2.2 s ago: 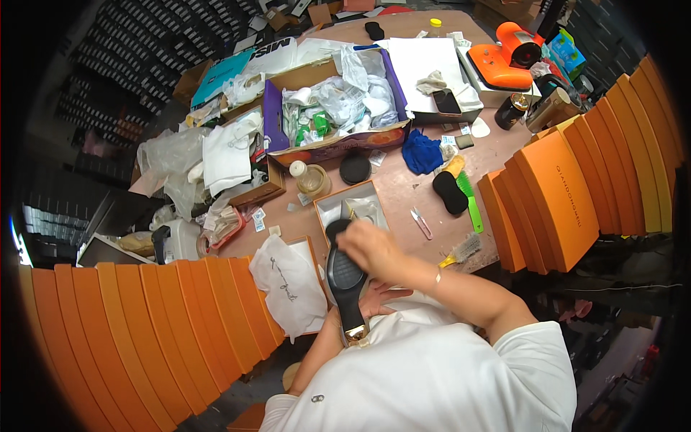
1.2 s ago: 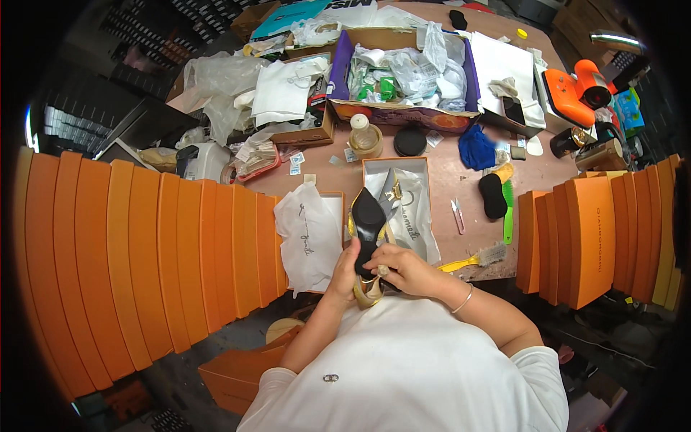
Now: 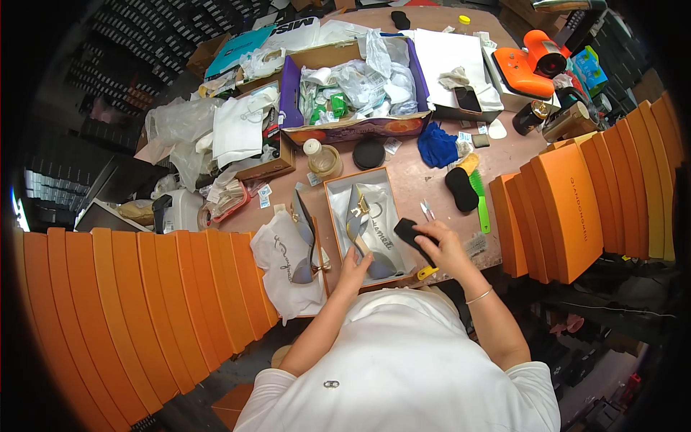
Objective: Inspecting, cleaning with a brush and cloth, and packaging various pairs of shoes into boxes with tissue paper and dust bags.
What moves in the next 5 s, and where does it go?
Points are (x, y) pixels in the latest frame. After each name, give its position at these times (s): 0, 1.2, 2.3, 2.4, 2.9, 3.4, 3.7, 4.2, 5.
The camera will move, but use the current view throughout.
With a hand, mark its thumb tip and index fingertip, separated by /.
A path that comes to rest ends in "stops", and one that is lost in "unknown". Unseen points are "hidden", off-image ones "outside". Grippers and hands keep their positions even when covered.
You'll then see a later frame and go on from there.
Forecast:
grey and gold high-heeled shoe: (362, 235) (284, 255) (416, 211) (459, 208) (456, 211) (389, 268) (407, 258) (393, 295) (441, 226)
black sponge: (412, 235) (350, 273) (421, 231) stops
white dust bag with script logo: (380, 225) (380, 225) (380, 225) (373, 228) (369, 217) (351, 323) (345, 323) (359, 373) (472, 256)
left hand: (367, 253)/(353, 245) (280, 244)/(302, 208) (375, 245)/(373, 225) (361, 209)/(354, 192) (315, 218)/(312, 227) (350, 307)/(340, 289) (334, 283)/(332, 277) (369, 308)/(374, 294) (422, 268)/(399, 243)
right hand: (419, 240)/(416, 229) (364, 286)/(352, 274) (441, 250)/(410, 240) (475, 243)/(447, 223) (483, 244)/(440, 226) (395, 286)/(383, 278) (412, 285)/(403, 275) (400, 307)/(390, 272) (437, 242)/(432, 215)

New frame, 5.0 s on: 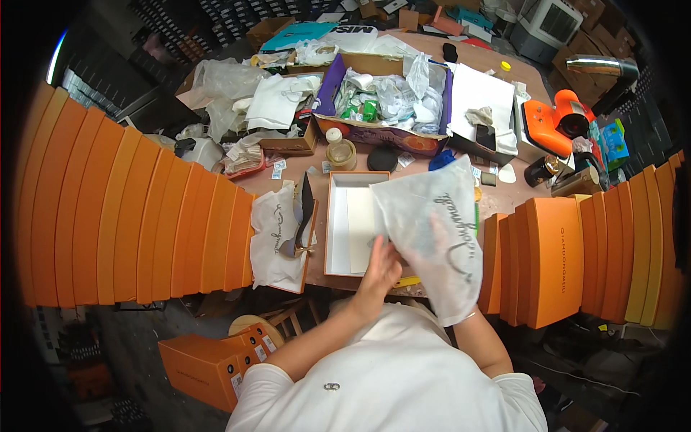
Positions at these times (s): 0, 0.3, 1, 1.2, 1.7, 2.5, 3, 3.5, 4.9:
grey and gold high-heeled shoe: (303, 218) (303, 218) (303, 218) (303, 218) (303, 218) (303, 218) (313, 203) (375, 234) (316, 258)
grey and gold high-heeled shoe: (426, 232) (389, 198) (444, 268) (422, 266) (384, 285) (347, 248) hidden hidden hidden
white dust bag with script logo: (437, 232) (402, 200) (433, 258) (408, 254) (382, 274) (334, 237) (301, 230) stops
white dust bag with script logo: (274, 238) (274, 238) (274, 238) (274, 238) (274, 238) (274, 238) (274, 238) (278, 225) (281, 198)
white paper divider: (363, 225) (363, 225) (364, 237) (358, 234) (349, 208) (339, 202) (308, 195) stops
left hand: (397, 264)/(385, 239) (411, 237)/(395, 214) (358, 242)/(376, 233) (356, 246)/(368, 239) (361, 224)/(363, 225) (338, 231)/(346, 218) (313, 233)/(323, 226) (266, 195)/(262, 191) (278, 230)/(281, 223)
right hand: (419, 246)/(421, 221) (459, 262)/(460, 247) (435, 292)/(439, 273) (417, 294)/(416, 280) (381, 289)/(383, 289) (353, 262)/(359, 243) (340, 258)/(338, 229) (375, 288)/(372, 256) (354, 287)/(341, 273)

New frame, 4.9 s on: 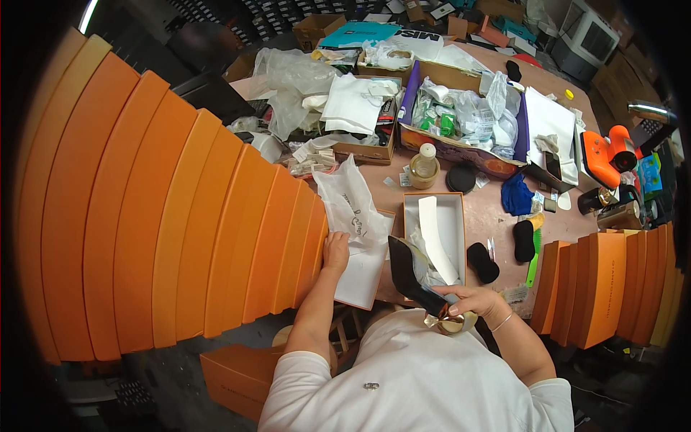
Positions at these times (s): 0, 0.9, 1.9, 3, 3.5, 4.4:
grey and gold high-heeled shoe: (416, 283) (433, 267) (439, 264) hidden hidden hidden
white dust bag with script logo: (351, 207) (398, 217) (440, 255) hidden hidden hidden
orange shoebox: (434, 243) (434, 243) (434, 243) (428, 267) (411, 250) (457, 422)
orange shoebox lid: (361, 265) (361, 265) (361, 265) (428, 258) (405, 239) (461, 422)
left hand: (345, 241)/(348, 234) (409, 245)/(412, 232) (407, 256)/(413, 205) (394, 275)/(390, 263) (375, 248)/(381, 251) (467, 406)/(480, 398)
right hand: (447, 312)/(426, 296) (473, 277)/(431, 268) (464, 303)/(473, 260) (448, 270)/(452, 263) (425, 274)/(446, 248) outside/(450, 422)

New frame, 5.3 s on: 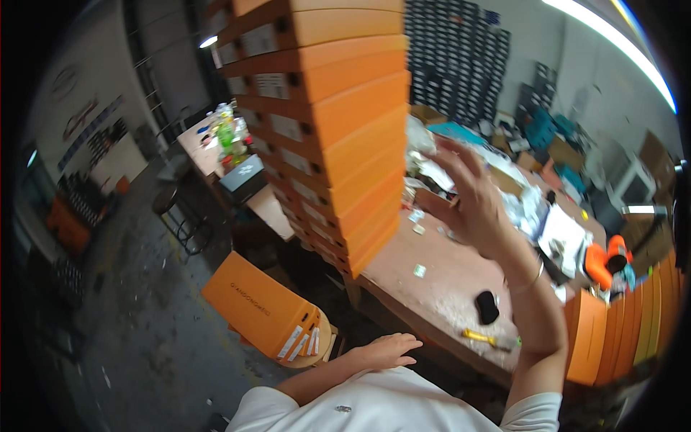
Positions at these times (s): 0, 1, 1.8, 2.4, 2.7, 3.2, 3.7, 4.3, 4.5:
orange shoebox: hidden (475, 233) (462, 252) (485, 232) stops
orange shoebox lid: hidden (451, 236) (454, 276) (422, 233) stops
plain white shoe bag: hidden hidden hidden (474, 258) (483, 248) (484, 227) (459, 265) (428, 226) (416, 214)
black pointed flat shoe: hidden hidden hidden hidden (475, 269) (465, 260) (505, 265) (500, 267) (497, 263)
left hand: (412, 362)/(419, 344) (416, 237)/(432, 236) (434, 272)/(431, 279) (424, 253)/(422, 238) (454, 274)/(453, 277) (440, 260)/(444, 269) (411, 248)/(417, 258) (394, 205)/(403, 206) (418, 244)/(414, 237)
right hand: (428, 197)/(426, 153) (481, 285)/(483, 270) (460, 300)/(464, 304) (461, 286)/(471, 269) (479, 274)/(485, 263) (499, 264)/(499, 259) (499, 286)/(499, 277) (501, 298)/(513, 285) (497, 293)/(510, 286)

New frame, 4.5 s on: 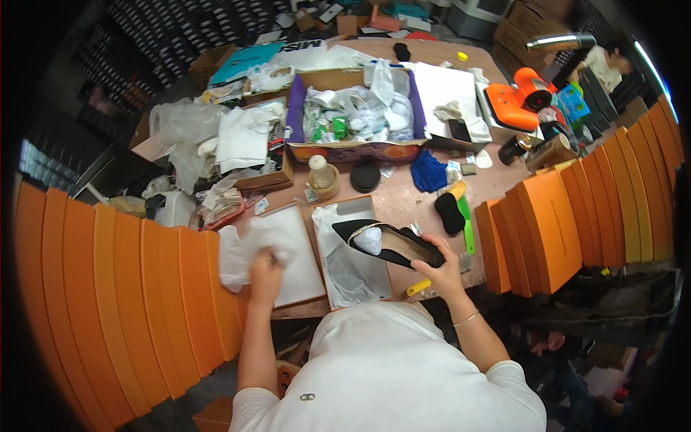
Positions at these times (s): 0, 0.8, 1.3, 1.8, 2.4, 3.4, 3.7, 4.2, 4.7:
plain white shoe bag: (250, 254) (269, 269) stops
plain white shoe bag: (341, 261) (341, 261) (341, 261) (341, 261) (326, 242) (315, 256) stops
black pointed flat shoe: (389, 244) (333, 262) (349, 270) (289, 254) (266, 243) stops
black pointed flat shoe: hidden hidden hidden hidden (324, 244) (366, 245) (367, 263) stops
white tissue paper wad: (368, 240) (358, 237) (335, 241) (276, 228) hidden (259, 230) stops
crumpled printed paper wad: hidden hidden hidden hidden hidden (360, 229) (358, 247) (369, 263) (381, 253)
left hand: (285, 261)/(274, 253) (298, 255)/(339, 249) (322, 264)/(358, 264) (268, 252)/(290, 246) (291, 238)/(306, 228) (354, 244)/(380, 246) (346, 255)/(372, 252) (347, 250)/(370, 248) (369, 262)/(369, 249)
right hand: (413, 265)/(424, 239) (361, 249)/(359, 237) (340, 250)/(339, 237) (338, 262)/(340, 225) (359, 260)/(363, 257) (407, 274)/(408, 253) (364, 258)/(359, 232) (381, 274)/(376, 254) (388, 262)/(385, 247)

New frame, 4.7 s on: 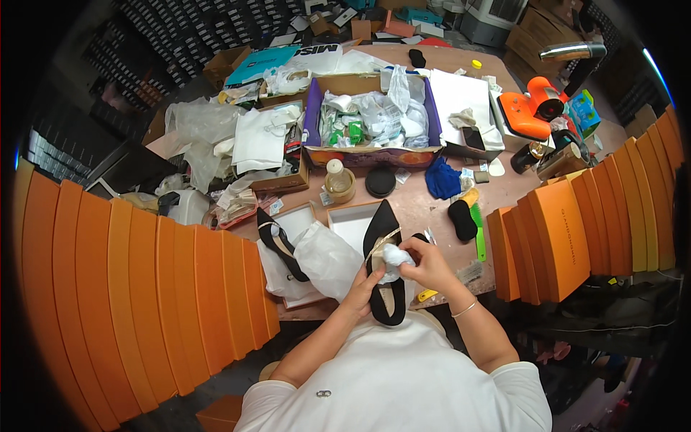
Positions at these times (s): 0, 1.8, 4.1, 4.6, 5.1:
black pointed flat shoe: (384, 265) hidden hidden (367, 266) (382, 266)
white tissue paper wad: hidden hidden (410, 112) (406, 241) (379, 249)
right hand: (401, 267)/(399, 252) (389, 116)/(389, 111) (410, 119)/(412, 103) (406, 240)/(411, 232) (378, 259)/(387, 244)

